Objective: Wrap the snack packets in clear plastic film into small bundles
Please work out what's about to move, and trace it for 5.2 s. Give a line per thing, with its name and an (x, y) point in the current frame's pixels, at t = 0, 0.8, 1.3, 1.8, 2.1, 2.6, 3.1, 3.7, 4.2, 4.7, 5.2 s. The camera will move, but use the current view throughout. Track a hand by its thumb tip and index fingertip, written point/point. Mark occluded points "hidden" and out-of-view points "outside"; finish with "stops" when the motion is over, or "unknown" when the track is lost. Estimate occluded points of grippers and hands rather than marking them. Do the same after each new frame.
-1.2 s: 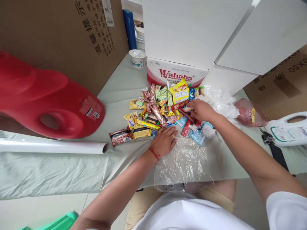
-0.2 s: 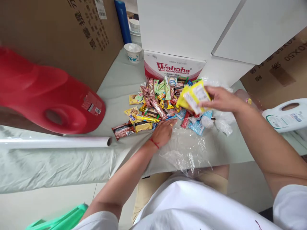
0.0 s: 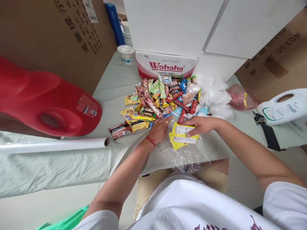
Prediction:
yellow snack packets: (183, 135) (175, 138) (174, 145) (178, 138) (177, 137) (173, 137) (176, 140) (176, 141) (183, 135) (176, 143) (179, 143)
left hand: (166, 126)/(173, 117) (166, 127)/(173, 120) (166, 127)/(173, 119) (166, 126)/(173, 118) (165, 125)/(170, 116) (177, 156)/(187, 151) (163, 162)/(162, 163) (168, 136)/(162, 132) (178, 128)/(171, 121) (164, 150)/(164, 152) (159, 153)/(161, 156)
right hand: (187, 137)/(179, 132) (181, 146)/(171, 132) (178, 152)/(168, 138) (180, 149)/(173, 130) (177, 149)/(171, 131) (178, 147)/(170, 131) (181, 152)/(175, 131) (181, 149)/(173, 133) (176, 150)/(169, 140) (177, 151)/(170, 141) (181, 126)/(175, 122)

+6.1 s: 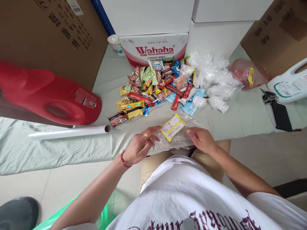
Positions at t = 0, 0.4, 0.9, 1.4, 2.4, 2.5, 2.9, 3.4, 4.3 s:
clear plastic film sheet: (176, 134) (177, 134) (173, 135) (168, 134) (167, 130) (167, 131) (177, 126) (173, 127) (172, 123)
left hand: (152, 140)/(161, 137) (164, 136)/(172, 129) (158, 148)/(168, 134) (157, 149)/(158, 150) (151, 136)/(150, 137) (153, 133)/(151, 136) (171, 132)/(172, 126) (172, 137)/(176, 127) (171, 138)/(174, 125)
right hand: (187, 131)/(188, 137) (180, 146)/(179, 148) (171, 155)/(169, 158) (192, 140)/(185, 137) (172, 135)/(166, 132) (171, 135)/(165, 132) (189, 118)/(189, 116) (179, 120)/(180, 123) (188, 142)/(182, 142)

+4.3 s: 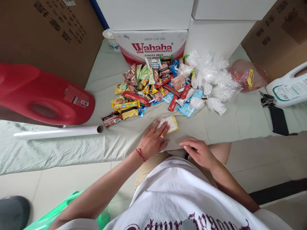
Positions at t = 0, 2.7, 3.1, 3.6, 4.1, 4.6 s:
crumpled clear plastic film: (197, 103) (197, 103) (199, 100) (200, 101) (178, 113) (180, 110)
left hand: (167, 140)/(170, 127) (152, 141)/(153, 137) (159, 128)/(160, 127) (176, 111)/(176, 112) (178, 113)/(174, 114) (172, 106)/(170, 111)

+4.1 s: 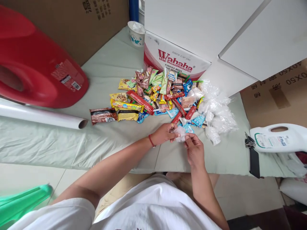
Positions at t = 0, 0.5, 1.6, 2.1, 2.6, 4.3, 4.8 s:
crumpled clear plastic film: (180, 133) (183, 131) (180, 133) (181, 138) (171, 138) (159, 152) (160, 154)
left hand: (183, 135)/(176, 133) (181, 127)/(174, 129) (180, 131)/(174, 131) (179, 131)/(176, 127) (164, 128)/(166, 128) unknown
right hand: (186, 136)/(186, 135) (189, 138)/(196, 131) (183, 141)/(190, 134) (190, 138)/(190, 140) (201, 139)/(198, 143) (162, 162)/(165, 154) (165, 158)/(166, 157)

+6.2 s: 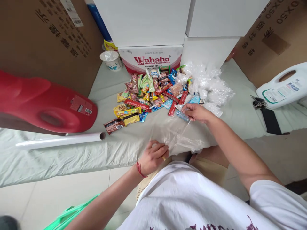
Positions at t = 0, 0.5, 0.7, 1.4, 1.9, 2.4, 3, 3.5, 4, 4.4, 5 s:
crumpled clear plastic film: (180, 136) (170, 131) (172, 133) (168, 131) (166, 133) (161, 135) (171, 140) (184, 135) (180, 135) (179, 138) (174, 134)
left hand: (165, 152)/(170, 154) (153, 155)/(157, 147) (159, 150)/(164, 144) (154, 136)/(155, 136) (156, 137)/(150, 141) (140, 146)/(138, 144) (172, 129)/(167, 132) (173, 127)/(174, 125) (167, 128)/(162, 126) (159, 125)/(153, 126) (173, 126)/(170, 111)
right hand: (180, 113)/(182, 113) (160, 106)/(158, 107) (160, 106)/(158, 108) (168, 108)/(164, 106) (176, 143)/(172, 141) (179, 138)/(177, 140) (183, 136)/(179, 137) (200, 128)/(198, 124) (190, 126)/(191, 126) (196, 124)/(196, 125) (183, 114)/(184, 116)

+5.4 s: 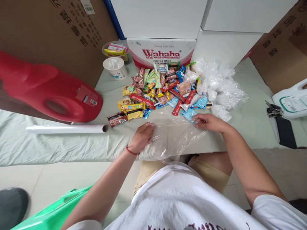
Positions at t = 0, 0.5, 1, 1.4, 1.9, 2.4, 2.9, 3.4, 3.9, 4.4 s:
crumpled clear plastic film: (173, 137) (159, 133) (171, 134) (177, 137) (176, 138) (173, 141) (173, 138) (172, 138) (165, 148) (171, 139)
pale pink snack packet: (184, 88) (184, 88) (184, 88) (184, 88) (185, 90) (170, 131) stops
brown chocolate snack packet: (118, 119) (118, 119) (118, 119) (118, 119) (118, 119) (118, 119) (118, 119) (118, 119) (113, 120) (173, 113)
left hand: (157, 124)/(153, 130) (134, 136)/(127, 134) (161, 131)/(163, 119) (159, 125)/(155, 119) (162, 126)/(163, 117) (161, 125)/(163, 116) (164, 128)/(163, 116) (166, 129)/(163, 116) (163, 130)/(163, 117) (161, 125)/(163, 116)
right hand: (195, 128)/(192, 122) (176, 107)/(180, 107) (182, 108)/(184, 103) (197, 123)/(198, 120) (184, 93)/(184, 87) (171, 137)/(176, 134) (183, 86)/(182, 87) (177, 85)/(179, 82) (116, 118)/(112, 118) (167, 118)/(169, 111)

